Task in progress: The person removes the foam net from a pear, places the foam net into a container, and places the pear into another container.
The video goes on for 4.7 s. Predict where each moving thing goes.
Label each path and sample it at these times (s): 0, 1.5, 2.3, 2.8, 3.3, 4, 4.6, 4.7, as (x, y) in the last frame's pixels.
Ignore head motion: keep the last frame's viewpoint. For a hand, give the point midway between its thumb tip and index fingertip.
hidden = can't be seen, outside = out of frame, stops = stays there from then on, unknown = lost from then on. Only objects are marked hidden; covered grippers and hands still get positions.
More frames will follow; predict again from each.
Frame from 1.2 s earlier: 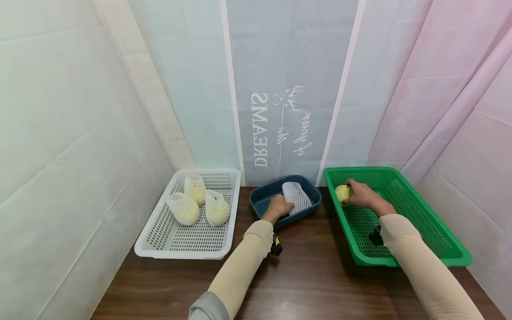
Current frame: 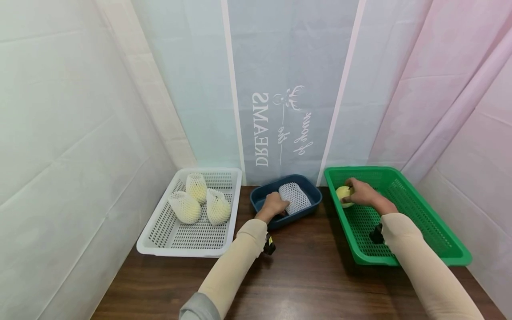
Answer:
left hand: (291, 207) (290, 196) (291, 191) (289, 189) (284, 189) (271, 187) (260, 183) (258, 183)
right hand: (349, 192) (344, 180) (333, 180) (325, 183) (315, 187) (296, 194) (278, 203) (275, 203)

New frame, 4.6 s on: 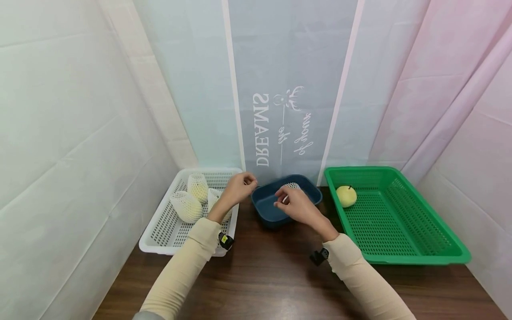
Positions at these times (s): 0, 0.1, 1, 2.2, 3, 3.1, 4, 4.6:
white foam net: (214, 199) (214, 199) (214, 199) (214, 199) (219, 211) (219, 211) (221, 218) (220, 216)
left hand: (261, 183) (259, 183) (241, 181) (233, 200) (231, 205) stops
right hand: (278, 202) (276, 203) (256, 209) (245, 211) (238, 214) stops

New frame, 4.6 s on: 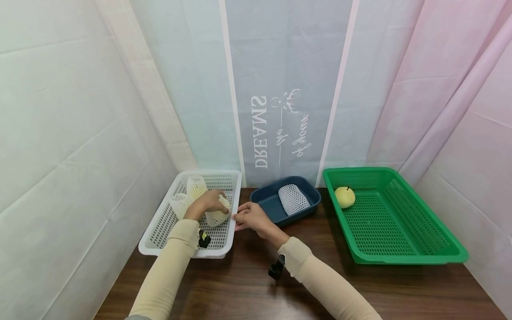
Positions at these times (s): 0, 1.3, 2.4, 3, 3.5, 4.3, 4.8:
yellow pear: (218, 212) (216, 206) (217, 197) (221, 194) (228, 192) (235, 192) (241, 190)
white foam net: (217, 213) (216, 207) (216, 200) (221, 196) (228, 195) (235, 192) (241, 190)
left hand: (229, 206) (225, 195) (225, 187) (229, 184) (235, 183) (242, 184) (245, 184)
right hand: (237, 215) (237, 215) (239, 210) (240, 203) (239, 198) (242, 195) (248, 193)

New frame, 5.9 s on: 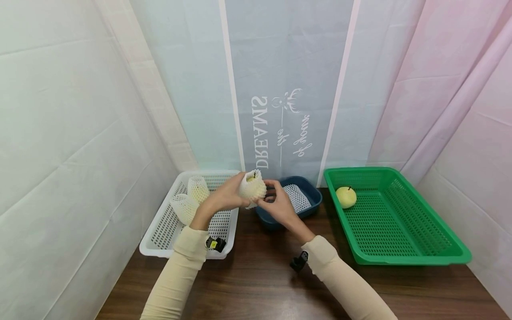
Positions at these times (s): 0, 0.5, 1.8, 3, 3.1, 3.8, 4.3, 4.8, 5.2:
yellow pear: (253, 188) (258, 188) (271, 192) (280, 207) (280, 209) (284, 220) (286, 224) (286, 231) (286, 236)
white foam net: (253, 190) (257, 190) (270, 194) (280, 210) (280, 212) (285, 224) (286, 228) (287, 234) (287, 240)
left hand: (254, 190) (260, 188) (273, 195) (283, 210) (283, 211) (287, 223) (289, 227) (290, 234) (290, 239)
right hand: (263, 191) (269, 190) (282, 196) (293, 211) (294, 213) (297, 224) (298, 228) (298, 234) (298, 240)

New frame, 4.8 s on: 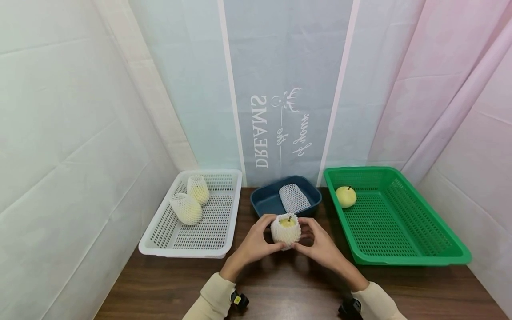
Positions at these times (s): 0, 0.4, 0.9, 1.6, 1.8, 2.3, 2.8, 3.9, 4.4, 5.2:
yellow pear: (286, 230) (286, 236) (285, 241) (284, 243) stops
white foam net: (286, 234) (286, 239) (285, 245) (284, 246) (285, 246) (284, 247) stops
left hand: (289, 233) (289, 238) (289, 245) (289, 245) (289, 246) (288, 246) (289, 246) (289, 246) (286, 247) (283, 249)
right hand: (297, 234) (297, 239) (297, 246) (296, 246) (296, 244) (294, 233) (286, 235) (288, 241) (291, 242) (291, 244)

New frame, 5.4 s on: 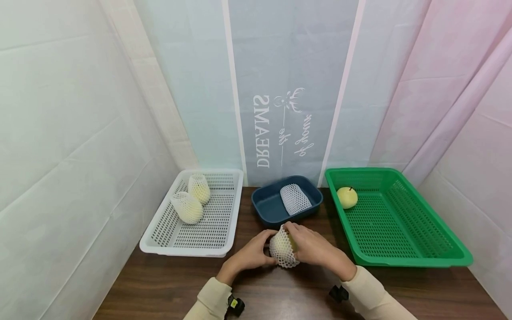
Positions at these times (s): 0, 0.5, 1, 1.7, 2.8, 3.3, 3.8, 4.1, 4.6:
yellow pear: (286, 245) (286, 245) (288, 241) (290, 233) (293, 220) (296, 211) (303, 202) (306, 198) (312, 193)
white foam net: (282, 249) (283, 248) (284, 245) (284, 237) (285, 233) (286, 232) (287, 230) (287, 227) (289, 221)
left hand: (284, 249) (284, 250) (285, 247) (282, 243) (282, 240) (281, 240) (281, 238) (281, 236) (283, 232)
right hand: (293, 245) (292, 248) (293, 243) (294, 233) (294, 221) (297, 212) (304, 202) (308, 197) (313, 193)

